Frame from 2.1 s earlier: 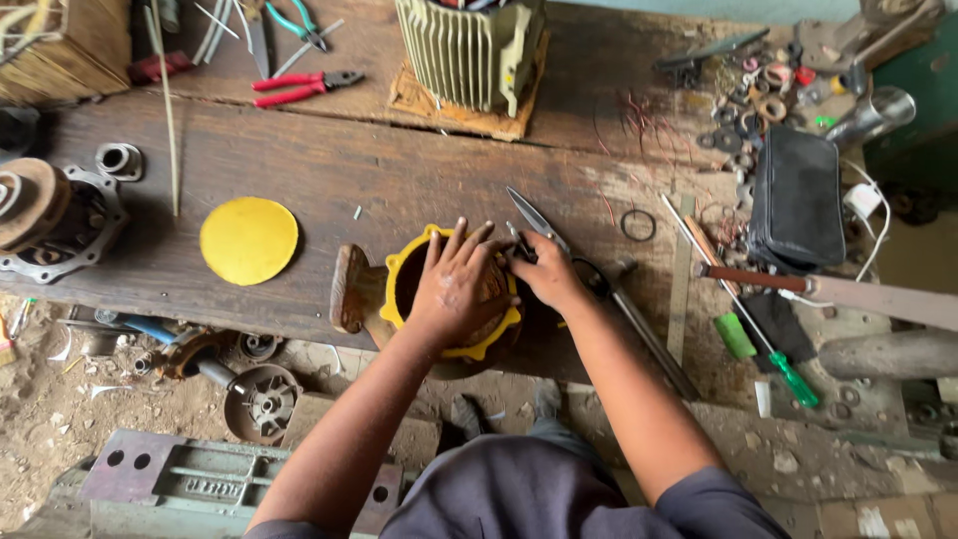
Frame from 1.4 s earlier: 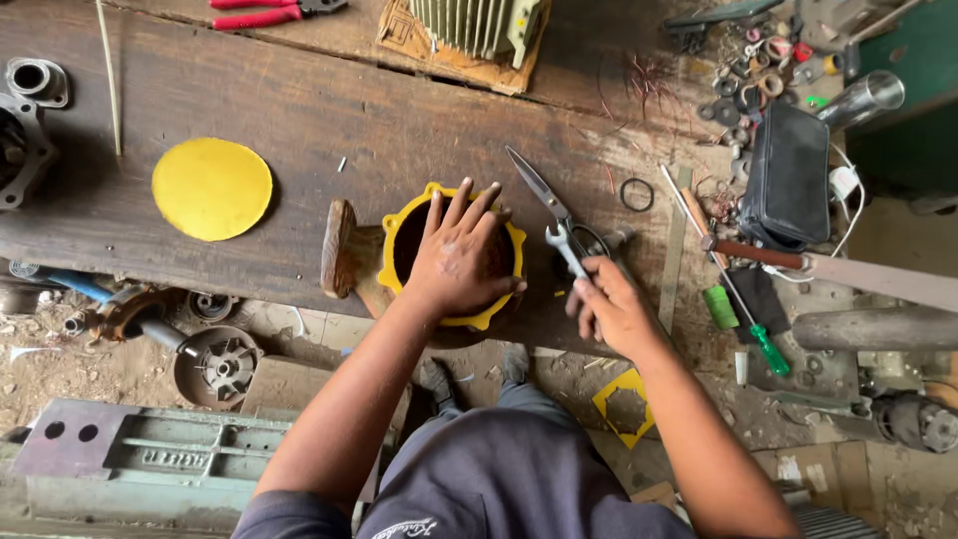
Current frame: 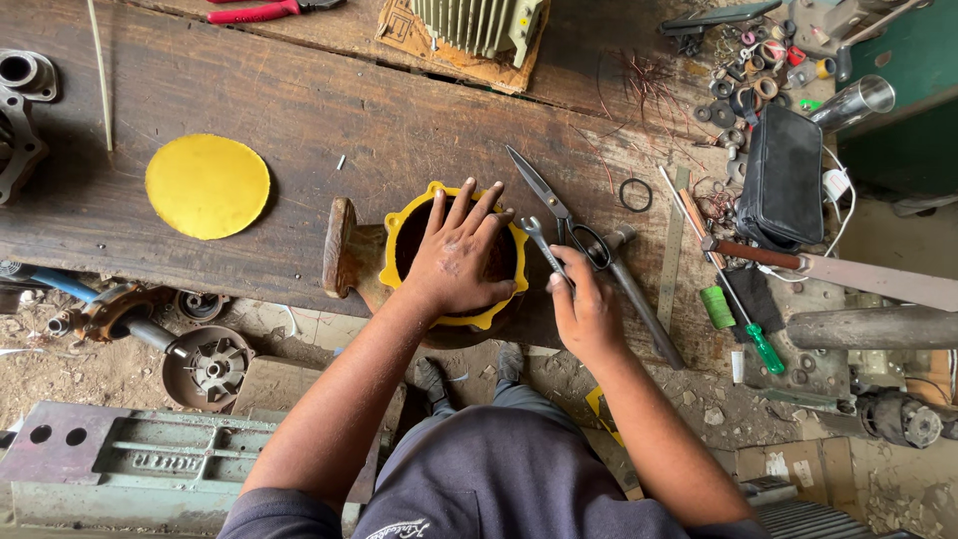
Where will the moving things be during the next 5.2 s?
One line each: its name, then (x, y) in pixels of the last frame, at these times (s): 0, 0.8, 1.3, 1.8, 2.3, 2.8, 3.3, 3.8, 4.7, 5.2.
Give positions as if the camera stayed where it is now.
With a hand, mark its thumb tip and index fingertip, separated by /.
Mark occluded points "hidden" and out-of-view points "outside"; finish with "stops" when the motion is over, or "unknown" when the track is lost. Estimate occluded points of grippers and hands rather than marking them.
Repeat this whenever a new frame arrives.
silver open-end wrench: (549, 255) (541, 253) (538, 251) (534, 244) (550, 257) (539, 249) (541, 247) (552, 244) (559, 242) (564, 230)
left hand: (509, 290)/(505, 211) (510, 288)/(507, 210) (511, 286)/(505, 208) (513, 285)/(504, 207) (513, 284)/(500, 187) (514, 288)/(494, 192) (524, 286)/(502, 188) (527, 281)/(505, 185) stops
right hand: (556, 277)/(556, 250) (552, 274)/(545, 252) (553, 277)/(548, 254) (547, 282)/(542, 253) (560, 275)/(556, 249) (556, 271)/(546, 247) (550, 272)/(546, 251) (554, 264)/(552, 247) (569, 260)/(566, 237) (564, 260)/(562, 241)

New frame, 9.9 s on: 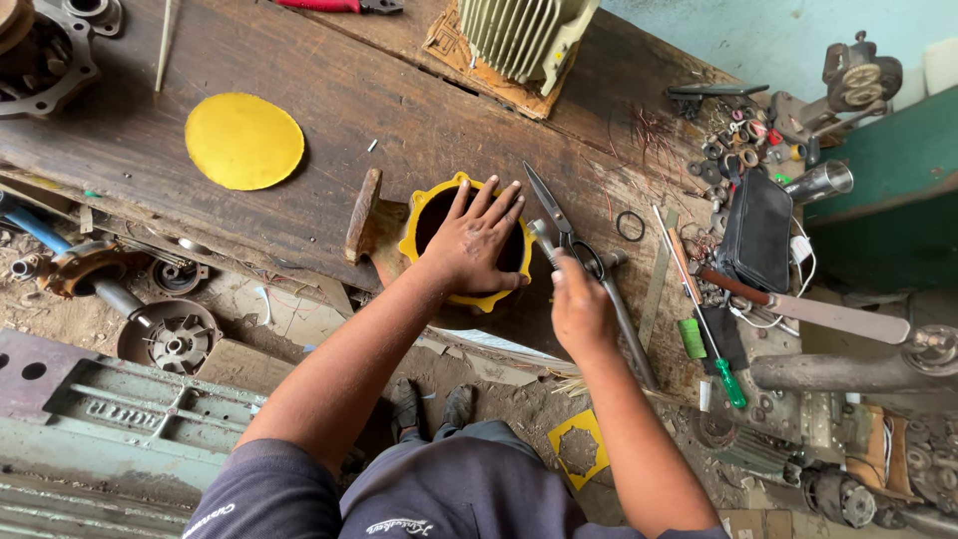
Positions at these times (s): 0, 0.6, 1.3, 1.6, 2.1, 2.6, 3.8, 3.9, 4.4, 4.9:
silver open-end wrench: (549, 252) (551, 250) (547, 251) (557, 255) (549, 256) (552, 256) (552, 254) (560, 247) (549, 241) (513, 250)
rusty pump housing with yellow gasket: (465, 244) (465, 244) (464, 244) (466, 243) (469, 244) (472, 243) (472, 242) (471, 241) (460, 241) (436, 247)
left hand: (525, 287)/(517, 195) (522, 286)/(516, 195) (522, 287)/(515, 196) (523, 286)/(516, 196) (528, 287)/(520, 197) (531, 289)/(524, 197) (528, 286)/(521, 195) (528, 283)/(521, 193) (518, 280)/(512, 191) (383, 216)/(357, 152)
right hand: (559, 275)/(560, 249) (552, 276)/(552, 254) (555, 270)/(553, 250) (564, 277)/(565, 253) (558, 281)/(559, 265) (560, 279)/(562, 265) (559, 276)/(560, 260) (559, 274)/(559, 257) (529, 254)/(536, 249) (490, 258)/(505, 254)

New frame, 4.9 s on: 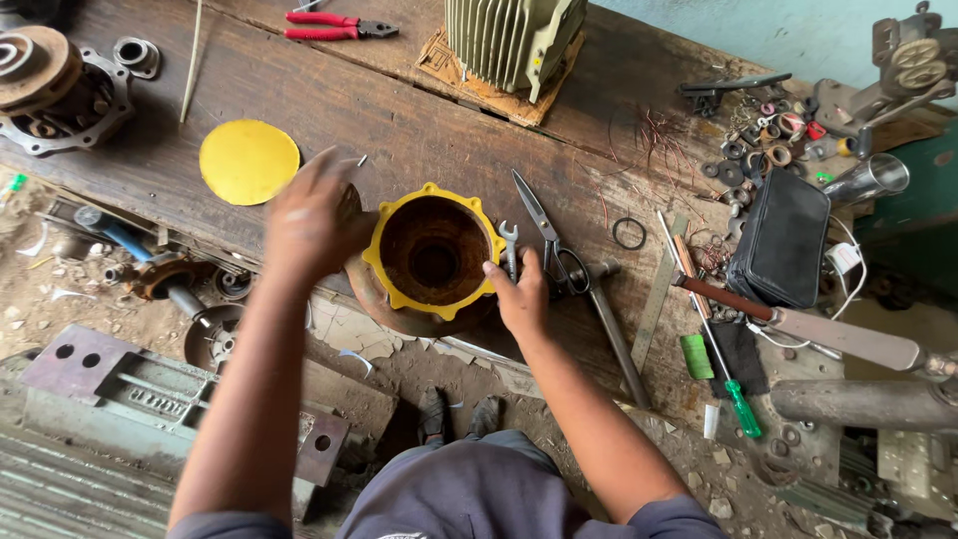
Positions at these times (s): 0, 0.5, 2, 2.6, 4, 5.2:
silver open-end wrench: (512, 258) (499, 244) (507, 230) (534, 253) (553, 267) (554, 269)
rusty pump housing with yellow gasket: (434, 255) (423, 260) (443, 274) (459, 289) stops
left hand: (374, 224)/(347, 165) (314, 254)/(310, 230) (419, 321)/(398, 237) (419, 339)/(414, 242) (418, 329)/(416, 237) (412, 301)/(409, 227)
right hand: (488, 265)/(505, 261) (478, 257)/(491, 247) (490, 244)/(497, 232) (515, 264)/(525, 249) (538, 276)/(540, 270) (538, 277)/(541, 272)

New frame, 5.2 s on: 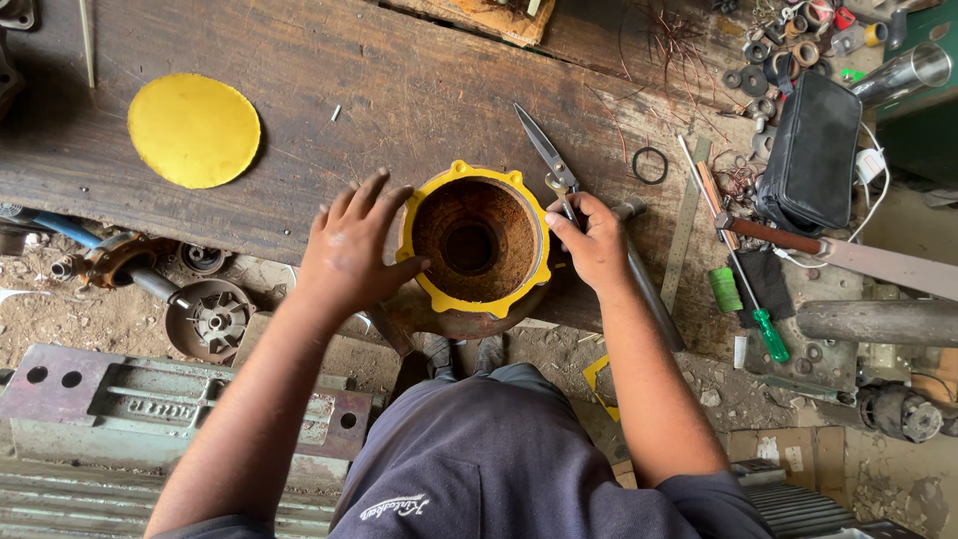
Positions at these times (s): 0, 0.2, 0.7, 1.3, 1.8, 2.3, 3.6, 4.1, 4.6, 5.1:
silver open-end wrench: (567, 207) (568, 204) (564, 211) (575, 220) (567, 234) (563, 226) (565, 225) (568, 232) (559, 214) (557, 194)
rusty pump housing with yellow gasket: (473, 243) (477, 243) (471, 240) (471, 240) (472, 238) (476, 236) (476, 234) (475, 233) (472, 226) (466, 219)
left hand: (425, 267)/(409, 184) (520, 276)/(506, 183) (544, 287)/(539, 189) (541, 290)/(542, 191) (544, 292)/(534, 181) (547, 291)/(538, 179) (548, 287)/(539, 175) (548, 287)/(536, 175) (542, 280)/(532, 168) (536, 271)/(527, 160)
right hand: (550, 218)/(553, 212) (551, 215)/(553, 208) (553, 220)/(551, 209) (577, 223)/(566, 203) (581, 257)/(575, 229) (575, 256)/(569, 233) (580, 258)/(575, 236) (577, 260)/(573, 235) (588, 252)/(568, 225) (594, 221)/(569, 202)

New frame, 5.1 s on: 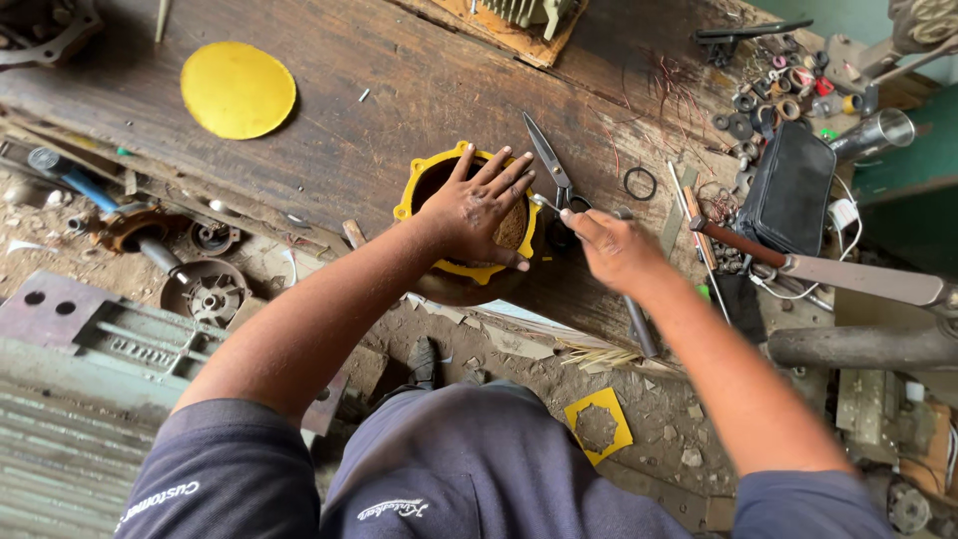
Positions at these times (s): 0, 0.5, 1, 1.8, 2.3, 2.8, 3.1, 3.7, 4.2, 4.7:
silver open-end wrench: (552, 207) (546, 209) (584, 231) (568, 227) (556, 228) (566, 221) (551, 227) (552, 228) (557, 221) (549, 230)
right hand: (584, 236)/(562, 215) (586, 231)/(559, 216) (584, 249)/(587, 227) (573, 253)/(573, 239) (566, 251)/(568, 236) (570, 250)/(571, 234) (563, 254)/(563, 238) stops

